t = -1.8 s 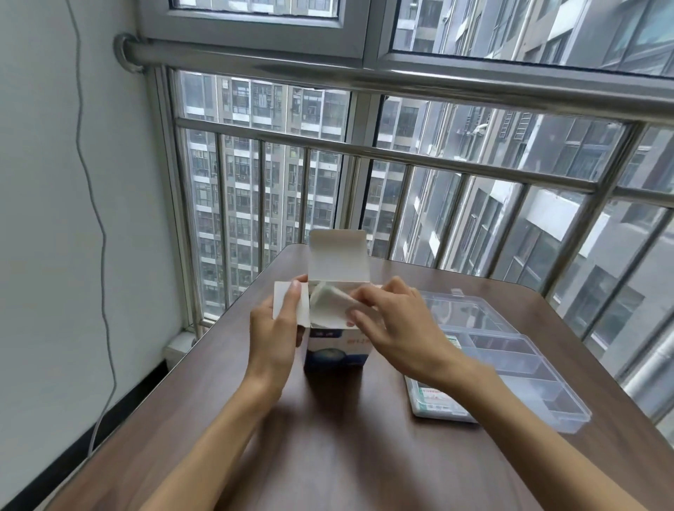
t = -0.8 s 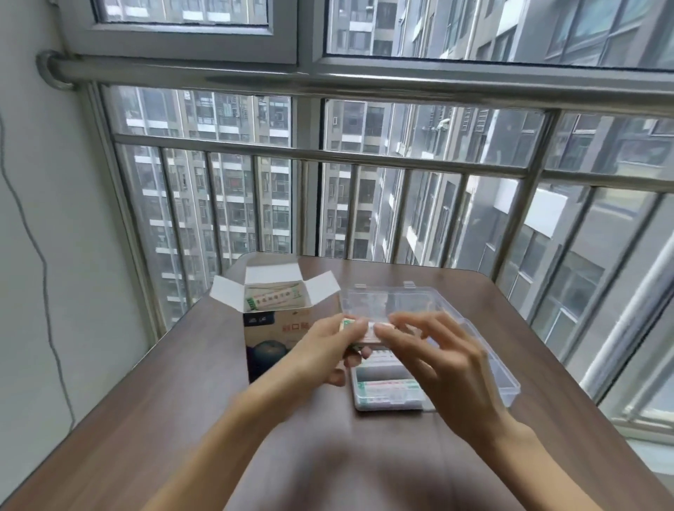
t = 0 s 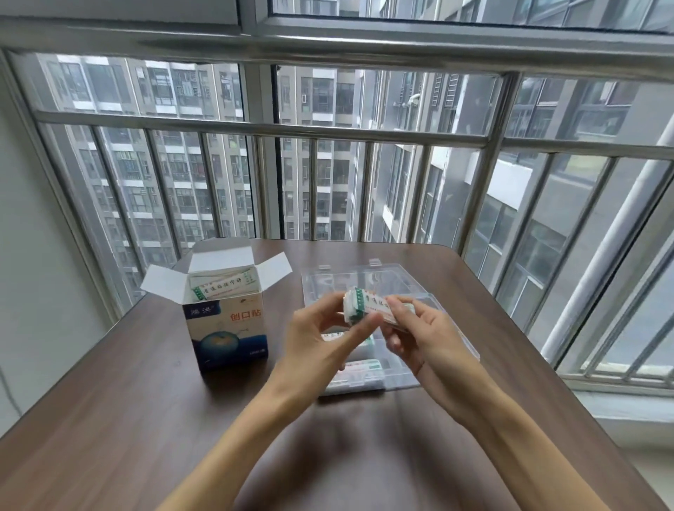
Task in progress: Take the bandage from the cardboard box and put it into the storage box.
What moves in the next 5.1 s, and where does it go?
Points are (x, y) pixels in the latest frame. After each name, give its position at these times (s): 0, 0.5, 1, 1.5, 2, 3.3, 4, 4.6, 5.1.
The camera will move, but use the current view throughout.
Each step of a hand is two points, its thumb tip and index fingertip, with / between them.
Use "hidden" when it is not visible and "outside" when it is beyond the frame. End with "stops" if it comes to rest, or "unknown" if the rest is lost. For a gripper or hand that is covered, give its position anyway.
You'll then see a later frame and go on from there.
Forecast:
blue and white cardboard bandage box: (226, 321) (226, 321) (226, 321) (226, 321) (226, 321) (226, 321) (226, 321) (237, 314) (245, 315)
small stack of wrapped bandages: (373, 308) (382, 299) (429, 314) (407, 292) (401, 310) (407, 319) stops
left hand: (382, 317)/(381, 301) (365, 295)/(383, 295) (414, 310)/(415, 302) (396, 293)/(397, 290) (387, 301)/(395, 308) (386, 308)/(388, 307) (323, 236)/(325, 234) (178, 308)/(186, 330) (196, 321)/(216, 287)
right hand: (385, 298)/(369, 306) (388, 299)/(379, 308) (433, 307)/(424, 306) (410, 293)/(400, 287) (416, 303)/(408, 304) (431, 305)/(437, 302) (358, 287)/(359, 288) (254, 316)/(262, 329) (250, 318)/(252, 300)

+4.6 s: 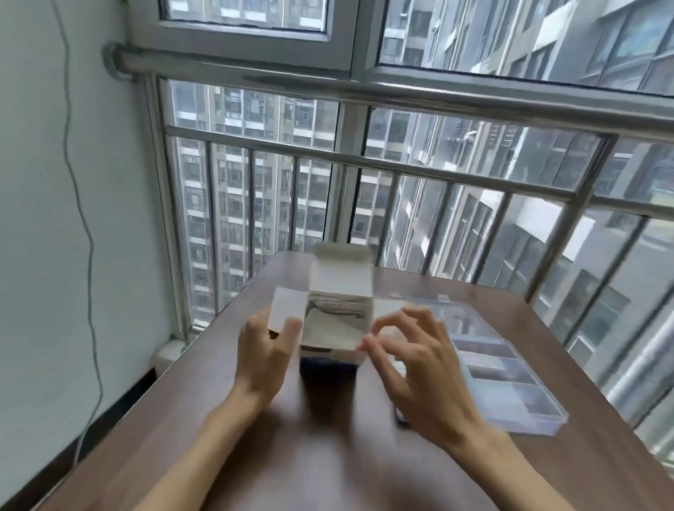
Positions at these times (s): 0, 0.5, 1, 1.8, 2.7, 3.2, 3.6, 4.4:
small stack of wrapped bandages: hidden (339, 337) (328, 327) (372, 285) (467, 345) (456, 351) (458, 352) (483, 348)
left hand: (297, 316)/(295, 336) (311, 330)/(332, 303) (295, 316)/(313, 305) (277, 281)/(257, 276) (459, 352)/(459, 333) (441, 351)/(451, 338) (442, 335)/(451, 338) (471, 337)/(472, 335)
right hand: (365, 335)/(363, 348) (348, 335)/(347, 318) (336, 319)/(327, 314) (372, 282)/(366, 273) (490, 321)/(472, 323) (455, 352)/(464, 336) (457, 354)/(453, 341) (485, 348)/(477, 341)

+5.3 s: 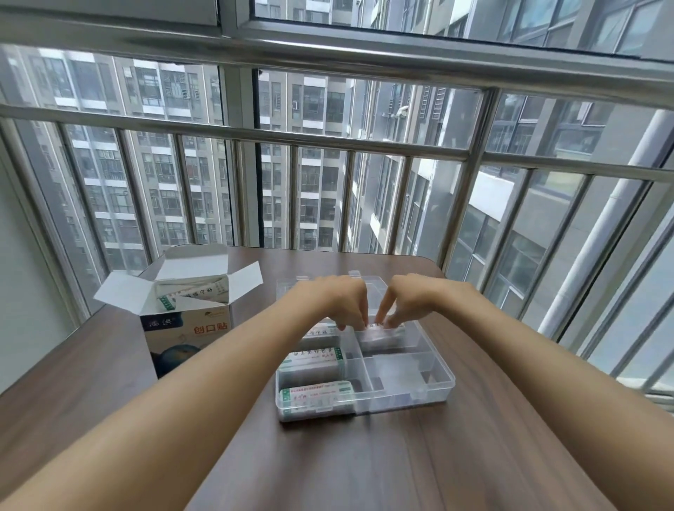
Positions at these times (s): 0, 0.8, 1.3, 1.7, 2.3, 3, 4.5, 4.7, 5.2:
blue and white cardboard bandage box: (190, 330) (190, 330) (190, 330) (190, 330) (189, 332) (186, 330) (189, 334) (175, 333) (175, 333)
small stack of wrapped bandages: hidden hidden hidden hidden (181, 337) (187, 333) (183, 272) (212, 259) (363, 295)
left hand: (364, 323)/(366, 324) (361, 322)/(362, 319) (362, 318)/(359, 320) (199, 256)/(200, 241) (140, 338)/(158, 304) (133, 312)/(158, 297) (126, 302)/(139, 309) (118, 294)/(133, 298) (223, 282)/(225, 289)
right hand: (384, 326)/(373, 322) (407, 322)/(412, 320) (397, 320)/(414, 341) (299, 291)/(304, 294) (202, 318)/(220, 323) (200, 311)/(207, 290) (179, 284)/(178, 287) (202, 270)/(196, 280) (353, 304)/(343, 308)

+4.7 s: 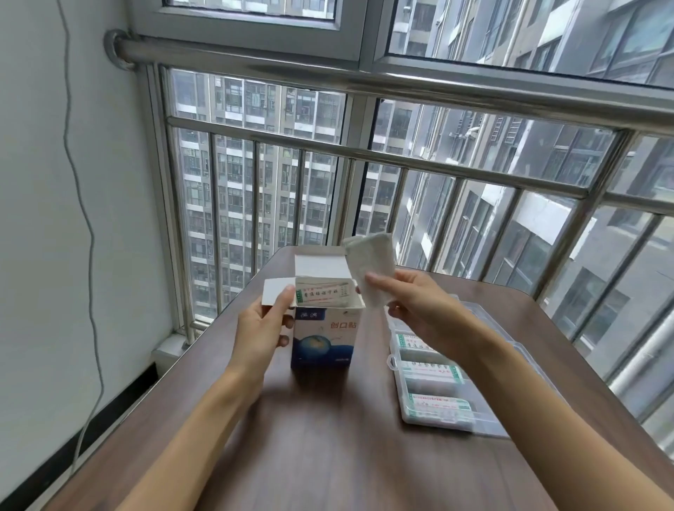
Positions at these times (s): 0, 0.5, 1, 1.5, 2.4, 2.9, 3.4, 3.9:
small stack of wrapped bandages: (372, 268) (496, 320) (538, 340) (515, 344) (483, 358) (453, 332) (437, 322) (451, 333)
white and green wrapped bandage: hidden hidden hidden hidden (516, 342) (521, 331) (487, 359) hidden
left hand: (291, 285)/(301, 291) (401, 291)/(401, 297) (430, 327)/(424, 314) (534, 323)/(519, 346) (490, 337)/(493, 355) (455, 313)/(462, 329) (437, 304)/(444, 322) (455, 314)/(459, 329)
right hand: (364, 276)/(355, 284) (485, 327)/(474, 329) (528, 342)/(517, 345) (504, 345)/(495, 361) (507, 362)/(489, 369) (528, 338)/(519, 327) (481, 359)/(478, 356) (471, 334)/(457, 339)

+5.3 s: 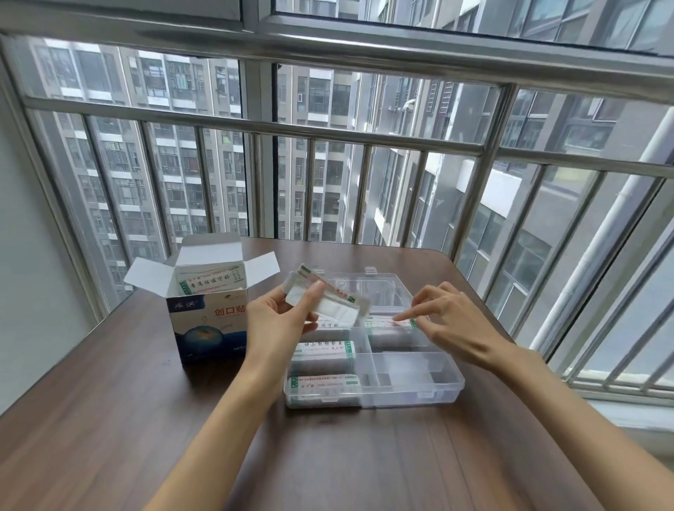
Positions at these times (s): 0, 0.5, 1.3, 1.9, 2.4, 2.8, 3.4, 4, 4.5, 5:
small stack of wrapped bandages: (326, 297) (330, 299) (353, 312) (356, 316) (353, 318) (366, 321) (327, 300) (326, 299) (332, 305) (364, 311)
white and green wrapped bandage: hidden hidden (382, 284) (376, 291) (371, 302) (369, 300) (392, 314) (386, 326) stops
left hand: (322, 281)/(323, 284) (326, 284)/(326, 287) (353, 296)/(353, 295) (354, 301)/(359, 302) (354, 298)/(356, 306) (369, 301)/(373, 306) (325, 284)/(331, 291) (323, 284)/(329, 292) (302, 259)/(339, 292) (357, 301)/(361, 286)
right hand: (409, 311)/(390, 317) (403, 315)/(374, 320) (388, 295)/(381, 288) (380, 307)/(379, 298) (381, 312)/(364, 303) (378, 314)/(368, 301) (391, 309)/(384, 312) (379, 310)/(380, 302) (362, 309)/(358, 298) (389, 291)/(368, 282)

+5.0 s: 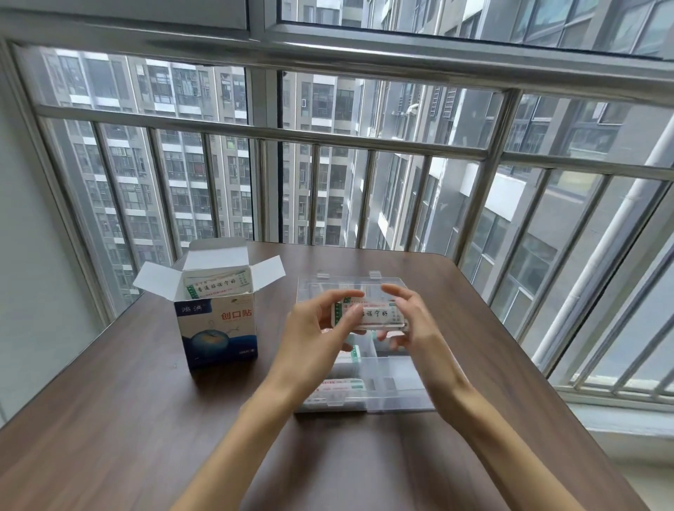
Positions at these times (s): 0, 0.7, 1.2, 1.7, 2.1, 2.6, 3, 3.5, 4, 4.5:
blue and white cardboard bandage box: (217, 319) (217, 319) (217, 319) (217, 319) (217, 319) (217, 319) (217, 319) (240, 317) (232, 316) (228, 314)
small stack of wrapped bandages: (370, 315) (401, 302) (394, 328) (399, 330) (399, 330) (397, 331) (397, 331) (397, 331) (397, 331) hidden
small stack of wrapped bandages: hidden hidden hidden hidden hidden hidden hidden (216, 342) (213, 335) (227, 276)
left hand: (363, 306)/(366, 290) (394, 294)/(395, 293) (387, 320)/(386, 315) (385, 325)/(386, 325) (383, 324)/(387, 324) (321, 264)/(324, 258) (185, 286)/(150, 250) (167, 320)/(200, 285) (161, 317)/(198, 280) (179, 291)/(161, 267)
right hand: (394, 296)/(374, 287) (413, 300)/(402, 289) (397, 320)/(394, 317) (407, 312)/(409, 310) (416, 323)/(429, 331) (378, 279)/(377, 284) (262, 324)/(247, 293) (226, 346)/(238, 338) (204, 337)/(237, 339) (242, 268)/(255, 302)

